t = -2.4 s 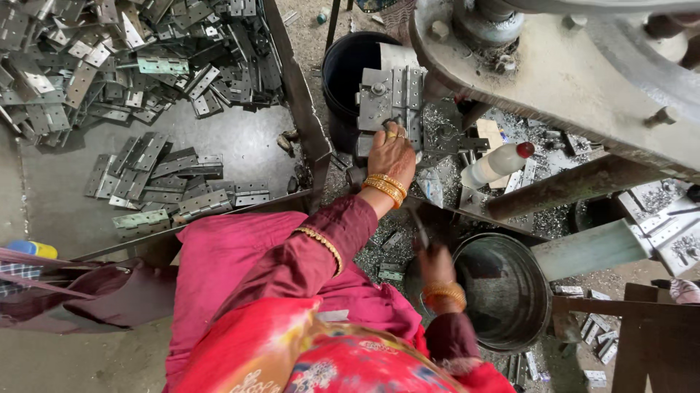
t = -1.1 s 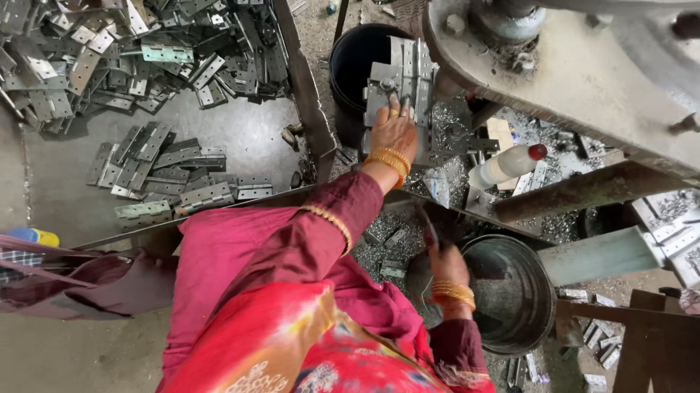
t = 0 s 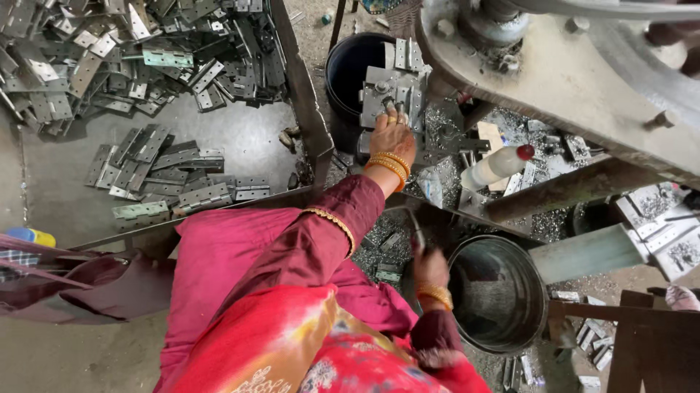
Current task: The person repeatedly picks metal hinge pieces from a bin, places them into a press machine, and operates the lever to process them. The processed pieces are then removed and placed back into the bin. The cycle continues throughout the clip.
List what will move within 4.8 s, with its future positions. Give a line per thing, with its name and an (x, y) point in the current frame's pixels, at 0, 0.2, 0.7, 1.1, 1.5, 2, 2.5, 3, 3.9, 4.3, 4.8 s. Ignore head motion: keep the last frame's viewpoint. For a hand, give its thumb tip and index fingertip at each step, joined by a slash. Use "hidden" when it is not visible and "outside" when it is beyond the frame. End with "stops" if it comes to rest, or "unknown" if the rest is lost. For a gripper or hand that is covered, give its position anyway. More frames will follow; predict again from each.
bent metal press lever: (411, 215) (406, 217) (426, 207) (422, 205) (418, 202) (410, 220) (408, 218) (406, 218) (412, 218) (417, 214) (426, 204)
steel hinge: hidden hidden (425, 109) (395, 144) (397, 136) (400, 124) (397, 122) (400, 113) (408, 96) (413, 94) (315, 133)
left hand: (403, 137)/(399, 128) (403, 134)/(400, 123) (424, 147)/(427, 130) (407, 159)/(405, 144) (401, 154)/(400, 134) (408, 151)/(402, 136) (407, 155)/(403, 141) (414, 141)/(402, 134) (415, 119)/(409, 108) (415, 129)/(412, 118) (323, 141)/(330, 133)
right hand: (416, 240)/(424, 251) (409, 242)/(418, 252) (449, 204)/(469, 204) (440, 207)/(458, 209) (435, 214)/(455, 209) (412, 244)/(420, 256) (420, 237)/(419, 258) (420, 235)/(422, 257) (418, 242)/(424, 257) (430, 237)/(433, 254) (453, 229)/(456, 236)

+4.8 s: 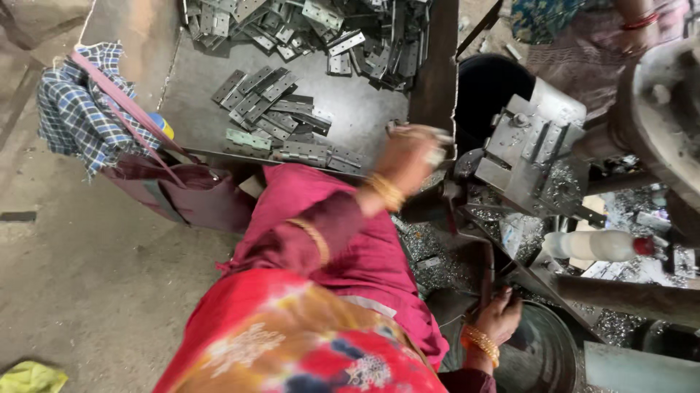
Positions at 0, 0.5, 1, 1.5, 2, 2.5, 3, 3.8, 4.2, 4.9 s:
bent metal press lever: (487, 245) (489, 248) (475, 254) (459, 250) (460, 250) (462, 251) (458, 252) (486, 254) (491, 256) (490, 259)
steel hinge: (421, 134) (320, 148) hidden hidden hidden hidden hidden hidden hidden hidden
steel hinge: hidden hidden (541, 143) (537, 133) (546, 121) (555, 106) (555, 100) stops
steel hinge: hidden hidden hidden hidden hidden hidden hidden hidden (526, 161) (503, 183)
left hand: (425, 146)/(435, 141) (329, 153)/(319, 139) (503, 206)/(515, 182) (496, 186)/(497, 171) (500, 176)/(509, 159) (508, 174)/(506, 159) (500, 176)/(505, 162) (494, 195)/(501, 179) (504, 194)/(501, 187) (495, 201)/(488, 184)
right hand: (506, 282)/(504, 288) (503, 284)/(498, 289) (481, 277)/(474, 281) (456, 272)/(451, 284) (460, 273)/(454, 286) (461, 277)/(460, 291) (455, 276)/(453, 296) (510, 279)/(530, 283) (521, 272)/(532, 274) (510, 271)/(521, 276)

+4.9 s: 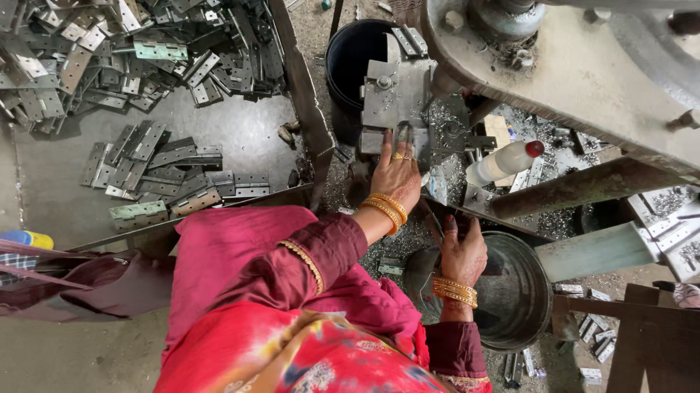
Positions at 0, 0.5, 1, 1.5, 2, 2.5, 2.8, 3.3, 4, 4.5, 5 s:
bent metal press lever: (430, 213) (411, 214) (412, 214) (413, 212) (420, 207) (433, 205) (435, 207) (416, 207) stops
steel hinge: (409, 140) (406, 120) (405, 115) (407, 99) (411, 88) (418, 91) (418, 91) (418, 91) (411, 94) (414, 76) (413, 78)
left hand: (413, 159)/(401, 145) (413, 147)/(408, 133) (411, 138)/(402, 137) (415, 130)/(409, 116) (404, 130)/(406, 103) (219, 195)/(215, 156) (214, 195)/(208, 182) (260, 128)/(258, 122) (409, 163)/(403, 154) (408, 153)/(402, 146) (410, 151)/(403, 148)
right hand: (449, 217)/(463, 216) (413, 239)/(421, 251) (421, 237)/(425, 247) (420, 239)/(426, 248) (424, 238)/(429, 253) (439, 236)/(439, 255) (442, 236)/(442, 256) (421, 238)/(428, 247) (431, 238)/(440, 237) (422, 237)/(432, 250) (424, 236)/(430, 250)

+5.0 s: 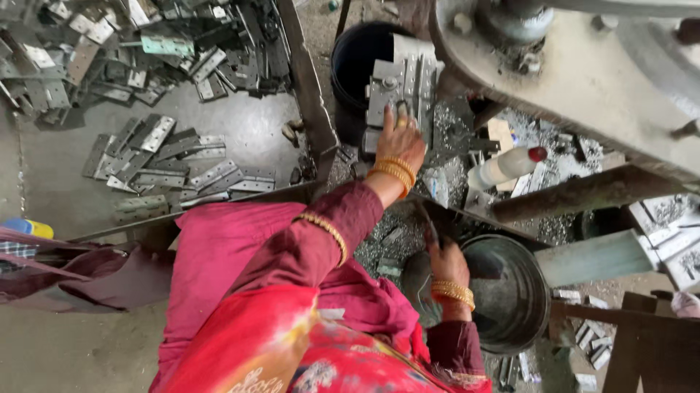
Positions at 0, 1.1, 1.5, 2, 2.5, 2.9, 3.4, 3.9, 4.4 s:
steel hinge: (418, 80) (421, 48) (419, 46) (419, 46) (419, 46) (419, 46) hidden hidden hidden
steel hinge: hidden hidden hidden (386, 137) (414, 126) (415, 130) (414, 121) (416, 120) (412, 101)
left hand: (412, 152)/(406, 149) (418, 125)/(416, 111) (416, 128)/(415, 114) (417, 155)/(422, 140) (410, 152)/(410, 136) (410, 160)/(405, 146) (413, 153)/(409, 135) (418, 149)/(408, 134) (415, 138)/(408, 127)
right hand: (424, 238)/(430, 252) (421, 241)/(429, 257) (423, 240)/(429, 249) (466, 225)/(468, 223) (448, 220)/(462, 219) (442, 221)/(460, 219) (426, 236)/(433, 249) stops

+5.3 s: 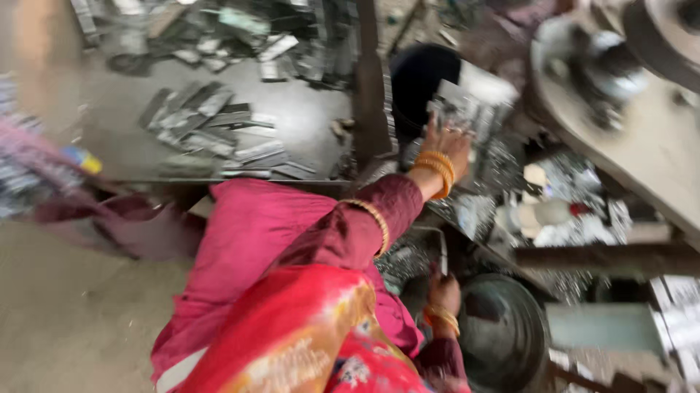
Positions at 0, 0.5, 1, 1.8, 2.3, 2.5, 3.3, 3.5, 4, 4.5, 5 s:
bent metal press lever: (441, 234) (467, 217) (469, 219) (449, 238) (434, 238) (428, 236) (428, 236) (437, 237) (442, 241) (452, 240) (447, 238)
steel hinge: (470, 115) (488, 132) (488, 132) (470, 124) (470, 114) (473, 113) (478, 91) (478, 91) (478, 86) hidden hidden
left hand: (452, 155)/(457, 137) (230, 119)/(205, 96) (235, 122)/(238, 119) (447, 176)/(449, 154) (452, 177)/(445, 165) (455, 172)/(450, 157) (455, 160)/(453, 146) (451, 159)/(454, 144) (457, 173)/(451, 146) (467, 171)/(466, 161) (451, 176)/(440, 170)
right hand: (437, 266)/(444, 275) (518, 254)/(522, 253) (505, 229)/(512, 233) (450, 276)/(468, 273) (427, 266)/(433, 270) (427, 265)/(430, 271) (427, 265)/(432, 275) (429, 267)/(433, 277) (449, 260)/(462, 265) (480, 248)/(489, 249) (453, 257)/(467, 259)

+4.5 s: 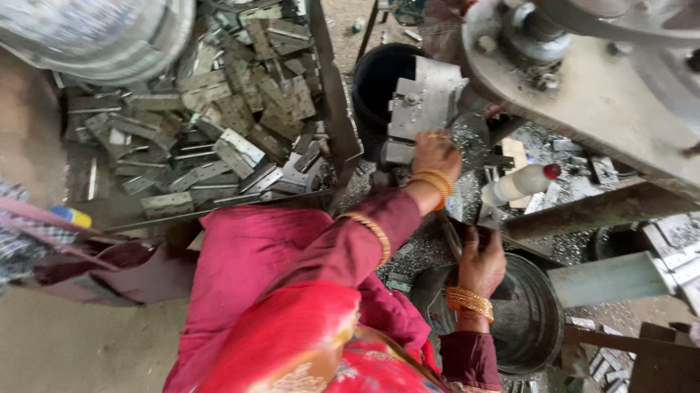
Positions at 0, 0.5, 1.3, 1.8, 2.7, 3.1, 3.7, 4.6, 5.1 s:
bent metal press lever: (445, 226) (441, 226) (429, 231) (435, 228) (442, 226) (440, 229) (437, 223) (440, 228) (436, 232)
steel hinge: (435, 135) (433, 132) (431, 132) (434, 116) (448, 113) (448, 113) (448, 113) (436, 110) (438, 98)
left hand: (446, 158)/(443, 148) (432, 165)/(421, 161) (431, 157)/(424, 150) (430, 153)/(431, 138) (275, 177)/(270, 168) (279, 171)/(273, 158) (274, 177)/(265, 162) (432, 175)/(425, 177) (432, 161)/(422, 159)
right hand: (473, 228)/(483, 228) (451, 243)/(465, 242) (433, 258)/(437, 267) (437, 258)/(445, 269) (440, 259)/(446, 277) (439, 259)/(444, 274) (435, 256)/(440, 268) (441, 258)/(452, 258) (440, 257)/(448, 266)

